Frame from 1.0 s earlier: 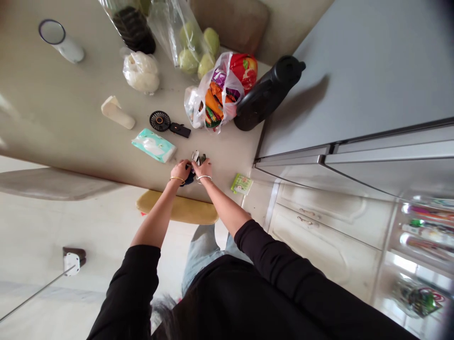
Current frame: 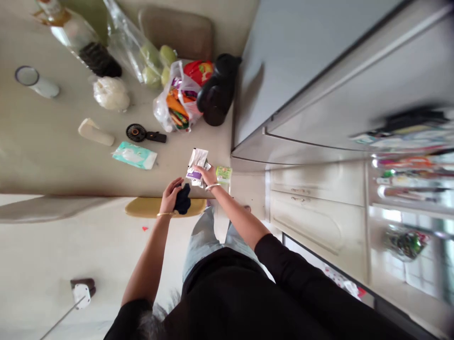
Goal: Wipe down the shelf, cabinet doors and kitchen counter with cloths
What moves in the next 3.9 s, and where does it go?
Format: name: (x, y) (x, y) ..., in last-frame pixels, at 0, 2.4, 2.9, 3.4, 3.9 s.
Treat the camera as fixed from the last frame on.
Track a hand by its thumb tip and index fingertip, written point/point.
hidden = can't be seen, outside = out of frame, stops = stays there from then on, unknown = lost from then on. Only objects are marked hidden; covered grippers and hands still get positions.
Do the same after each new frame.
dark navy cloth: (183, 199) (361, 271) (352, 268) (345, 264) (345, 263)
bunch of medicine packets: (198, 166) hidden (422, 282) stops
left hand: (181, 186)/(181, 178) (375, 265)/(375, 266) (365, 262)/(363, 261) (358, 257)/(355, 256) (357, 256)/(353, 255)

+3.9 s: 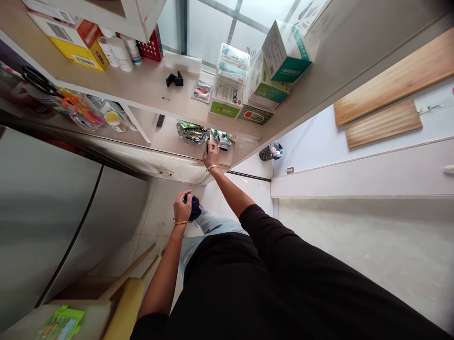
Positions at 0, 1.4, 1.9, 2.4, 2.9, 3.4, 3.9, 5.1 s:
dark navy cloth: (194, 208) (206, 194) (201, 202) (201, 205) (197, 209) (164, 224) hidden outside
small dark stick: (207, 147) (230, 153) (232, 146) (232, 146) (231, 144) (232, 150) stops
left hand: (189, 194)/(192, 192) (203, 179)/(206, 178) (198, 188)/(201, 187) (197, 191)/(200, 189) (192, 195)/(195, 193) (155, 217)/(145, 212) outside outside
right hand: (206, 151)/(208, 140) (225, 161)/(228, 158) (228, 142)/(228, 142) (225, 146)/(223, 146) (228, 135)/(227, 138) (155, 209)/(152, 208) unknown

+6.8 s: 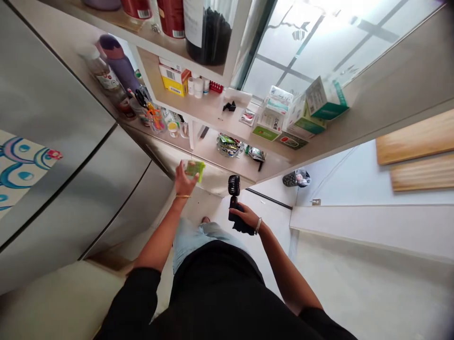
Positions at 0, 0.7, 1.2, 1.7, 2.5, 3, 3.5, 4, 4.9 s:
dark navy cloth: (243, 223) (244, 217) (239, 211) (232, 207) (251, 190) (263, 174) (264, 171) (247, 177) (214, 197)
black handheld fan: (234, 191) (247, 185) (246, 181) (237, 176) (247, 168) (240, 165) (243, 164) stops
green and clear plastic box: (194, 170) (208, 136) hidden hidden (212, 137) stops
left hand: (197, 175)/(182, 160) (214, 141)/(210, 135) unknown
right hand: (228, 209)/(231, 209) (237, 199)/(239, 204) (233, 194)/(234, 199) (224, 189)/(227, 193) (245, 184)/(249, 182) (250, 164)/(249, 165) (256, 162)/(255, 159) (245, 172)/(247, 168) (223, 192)/(224, 190)

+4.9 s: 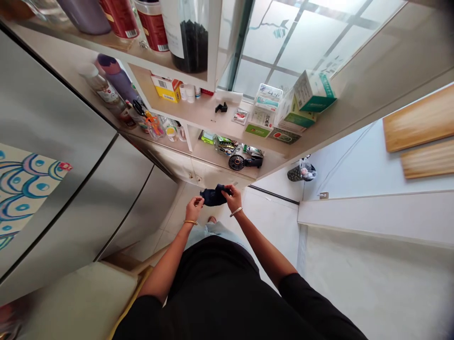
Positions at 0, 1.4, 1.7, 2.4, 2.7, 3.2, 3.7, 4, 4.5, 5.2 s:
dark navy cloth: (214, 195) (205, 190) (213, 186) (219, 171) (221, 174) (219, 171) (222, 174) (219, 171) (212, 173) (205, 165)
left hand: (204, 199)/(203, 201) (192, 193)/(190, 189) unknown
right hand: (222, 191)/(223, 189) (219, 200)/(221, 201) (225, 192)/(224, 191) (219, 174)/(216, 168) (224, 175)/(221, 171) (223, 174)/(222, 169) (228, 176)/(228, 171) (225, 174)/(224, 170) (220, 172)/(220, 168) (205, 166)/(203, 161)

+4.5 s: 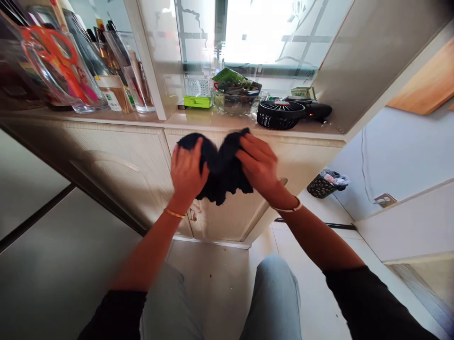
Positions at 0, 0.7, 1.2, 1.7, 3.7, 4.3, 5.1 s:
dark navy cloth: (219, 168) (198, 160) (188, 162) (230, 173) (211, 169) (227, 170) (239, 168)
left hand: (209, 161)/(198, 139) (210, 180)/(201, 170) (208, 178)/(203, 174) (225, 190)/(219, 183) (216, 178)/(219, 173) (234, 178)/(235, 167) unknown
right hand: (241, 155)/(234, 153) (199, 141)/(192, 137) (174, 149)/(176, 151) (227, 165)/(223, 164) (209, 190)/(216, 172) (225, 186)/(238, 169) (231, 187)/(242, 168)

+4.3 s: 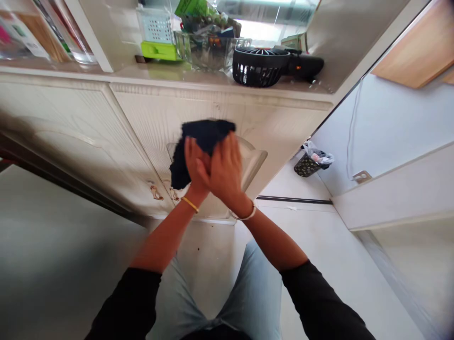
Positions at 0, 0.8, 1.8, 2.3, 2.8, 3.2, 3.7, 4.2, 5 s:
dark navy cloth: (201, 144) (212, 140) (234, 149) (228, 145) (226, 139) (230, 160) (229, 158) (231, 160) (235, 157)
right hand: (196, 160)/(212, 141) (202, 161)/(216, 140) (238, 158)/(240, 140) (243, 159)/(243, 138) (240, 157)/(241, 135) (273, 159)/(269, 143) (259, 143)/(255, 133) (256, 140)/(255, 138) (260, 132)/(258, 131)

